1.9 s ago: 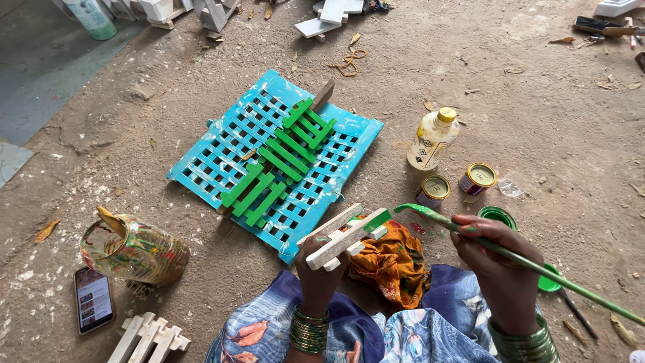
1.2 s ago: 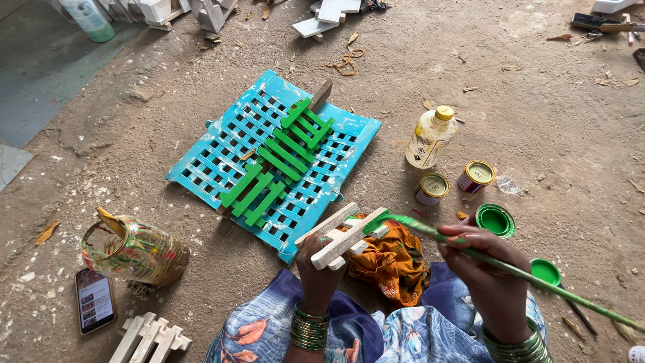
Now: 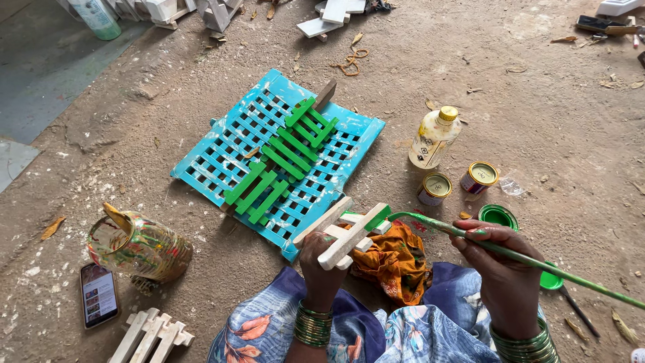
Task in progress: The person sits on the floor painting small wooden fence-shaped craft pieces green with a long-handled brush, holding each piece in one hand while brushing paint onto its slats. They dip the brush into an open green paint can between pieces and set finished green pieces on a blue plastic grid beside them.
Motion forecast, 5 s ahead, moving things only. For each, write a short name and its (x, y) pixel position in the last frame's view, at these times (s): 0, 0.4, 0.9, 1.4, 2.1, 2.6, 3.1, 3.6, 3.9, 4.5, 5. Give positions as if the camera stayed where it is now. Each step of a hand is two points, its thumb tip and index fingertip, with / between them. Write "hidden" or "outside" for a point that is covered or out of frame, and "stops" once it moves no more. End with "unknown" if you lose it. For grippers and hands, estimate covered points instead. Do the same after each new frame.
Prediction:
small partly green wooden fence piece: (344, 234) (344, 235) (344, 234) (343, 234) (344, 230) (347, 230) (346, 230) (339, 226) (334, 215) (338, 217) (360, 226)
long-handled green paintbrush: (516, 257) (515, 262) (517, 263) (518, 260) (513, 277) (497, 286) (490, 291) (574, 248) (549, 242) (535, 240) (607, 249)
left hand: (345, 248)/(335, 244) (353, 248)/(343, 248) (353, 250)/(346, 248) (353, 250)/(345, 247) (344, 246)/(331, 240) (345, 242)/(333, 240) (346, 241)/(335, 239) (337, 246)/(330, 235) (331, 241)/(329, 230) (338, 240)/(333, 231) (348, 246)/(348, 233)
right hand: (464, 243)/(474, 233) (452, 249)/(457, 239) (449, 252)/(452, 243) (448, 246)/(450, 238) (444, 249)/(452, 238) (440, 260)/(446, 250) (432, 266)/(441, 256) (519, 221)/(528, 217) (525, 227)/(528, 223) (509, 224)/(514, 218) (558, 222)/(564, 219)

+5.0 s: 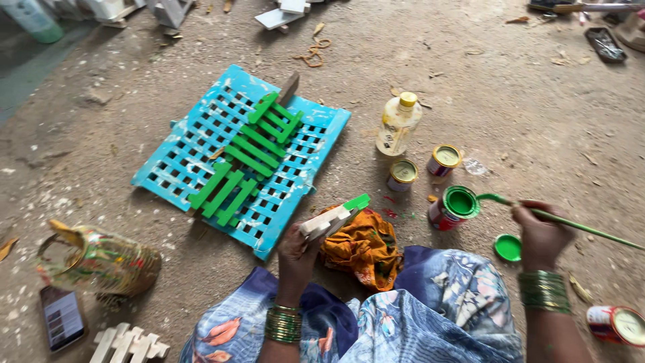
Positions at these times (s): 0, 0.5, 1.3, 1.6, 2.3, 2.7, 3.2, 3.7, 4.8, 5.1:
long-handled green paintbrush: (559, 219) (488, 244) (457, 271) (462, 254) (443, 281) (473, 220) (476, 207) (479, 208) (458, 250) (448, 257)
right hand: (516, 197)/(522, 194) (423, 229)/(428, 220) (381, 256)/(382, 244) (387, 246)/(389, 237) (367, 264)/(370, 252) (407, 211)/(411, 202) (410, 209)/(411, 199) (414, 207)/(415, 198) (385, 240)/(389, 230) (376, 252)/(378, 241)

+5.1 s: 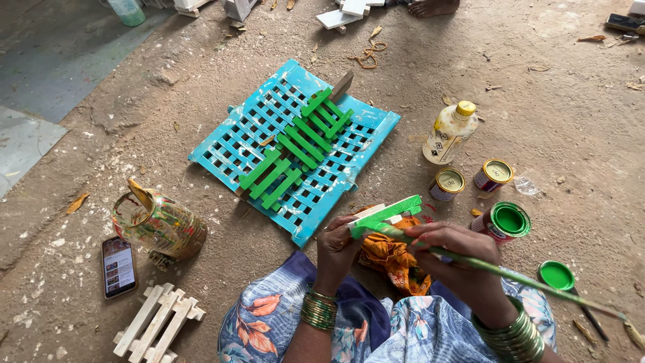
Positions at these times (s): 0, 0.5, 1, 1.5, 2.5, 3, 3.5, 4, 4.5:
small partly green wooden fence piece: (384, 216) (384, 216) (386, 216) (385, 216) (360, 212) stops
long-handled green paintbrush: (496, 269) (502, 260) (530, 246) (524, 259) (523, 266) (528, 255) (530, 263) (532, 248) (529, 254)
right hand: (418, 254)/(422, 243) (421, 248)/(425, 238) (456, 229)/(460, 219) (444, 239)/(449, 230) (447, 242)/(451, 233) (458, 236)/(463, 229) (465, 253)/(468, 243) (459, 230)/(464, 221) (466, 245)/(470, 237)

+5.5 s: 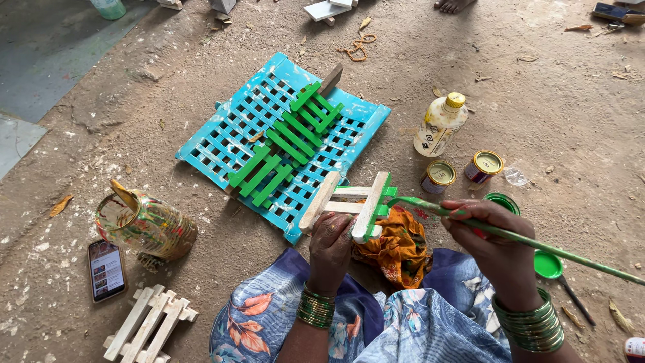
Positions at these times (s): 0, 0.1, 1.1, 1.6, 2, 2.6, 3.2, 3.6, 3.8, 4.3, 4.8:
small partly green wooden fence piece: (347, 206) (347, 206) (348, 206) (347, 207) (347, 206) (359, 203) (342, 205) (331, 208) (333, 209) (335, 209) (326, 203)
long-handled green paintbrush: (518, 238) (516, 244) (512, 263) (513, 262) (513, 264) (520, 225) (582, 230) (540, 224) (532, 223) (528, 222) (539, 223)
left hand: (352, 231)/(358, 219) (351, 231)/(355, 218) (354, 231)/(359, 218) (354, 231)/(360, 218) (354, 231)/(360, 220) (345, 224)/(344, 212) (331, 220)/(325, 206) (314, 214)/(312, 205) (315, 213)/(315, 206) (327, 218)/(319, 205) (323, 216)/(313, 202)
right hand: (449, 225)/(454, 215) (450, 229)/(458, 221) (441, 253)/(445, 244) (450, 257)/(456, 247) (454, 262)/(458, 253) (469, 214)/(478, 205) (532, 205)/(541, 201) (514, 205)/(517, 201) (505, 203)/(509, 199) (499, 203)/(502, 199) (504, 203)/(511, 199)

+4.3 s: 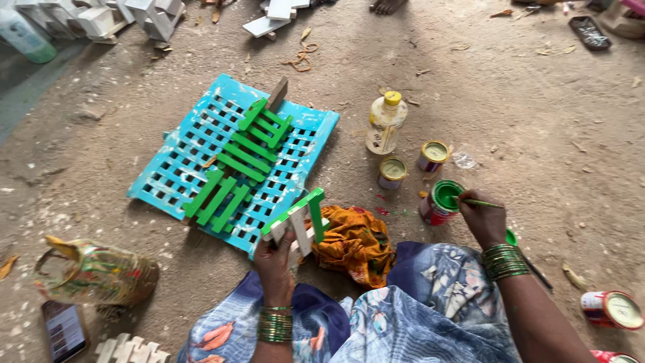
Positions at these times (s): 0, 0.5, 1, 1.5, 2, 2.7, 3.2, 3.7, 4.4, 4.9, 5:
small partly green wooden fence piece: (297, 221) (287, 217) (286, 219) (292, 219) (318, 220) (324, 216) stops
long-handled green paintbrush: (477, 203) (486, 201) (494, 204) (542, 207) (474, 228) (455, 240) (453, 254) (447, 254) (426, 266) (431, 260) (435, 262)
left hand: (290, 231)/(281, 219) (286, 230)/(275, 218) (279, 232)/(268, 218) (298, 236)/(284, 219) (318, 238)/(310, 231) stops
right hand: (449, 189)/(451, 184) (453, 188)/(459, 183) (463, 191)/(468, 184) (503, 186)/(510, 184) (433, 221)/(436, 212) (401, 231)/(406, 222) (390, 241)/(398, 233) (383, 244)/(389, 237) (367, 258)/(369, 248) (368, 249)/(371, 240) (370, 250)/(373, 240)

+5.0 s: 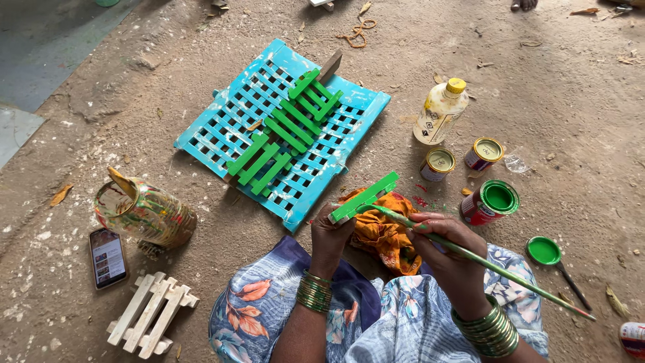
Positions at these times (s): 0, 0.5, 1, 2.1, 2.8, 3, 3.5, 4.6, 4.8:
small partly green wooden fence piece: (364, 199) (365, 198) (363, 196) (352, 202) (336, 199) (334, 198) (332, 201) (331, 175) (345, 177)
long-handled green paintbrush: (481, 260) (476, 280) (492, 269) (511, 216) (492, 204) (486, 201) (544, 197) (409, 205) (409, 218)
left hand: (356, 218)/(350, 209) (355, 217)/(351, 212) (356, 217)/(351, 207) (333, 202)/(331, 194) (307, 200)/(315, 192) (307, 207)/(316, 197) (305, 207)/(314, 196) (305, 197)/(311, 182) (313, 199)/(317, 185)
right hand: (412, 237)/(417, 228) (406, 246)/(412, 236) (419, 239)/(426, 229) (497, 211)/(496, 203) (494, 196)/(494, 188) (483, 192)/(480, 188) (545, 171)/(543, 172) (378, 204)/(381, 190) (373, 205)/(375, 193)

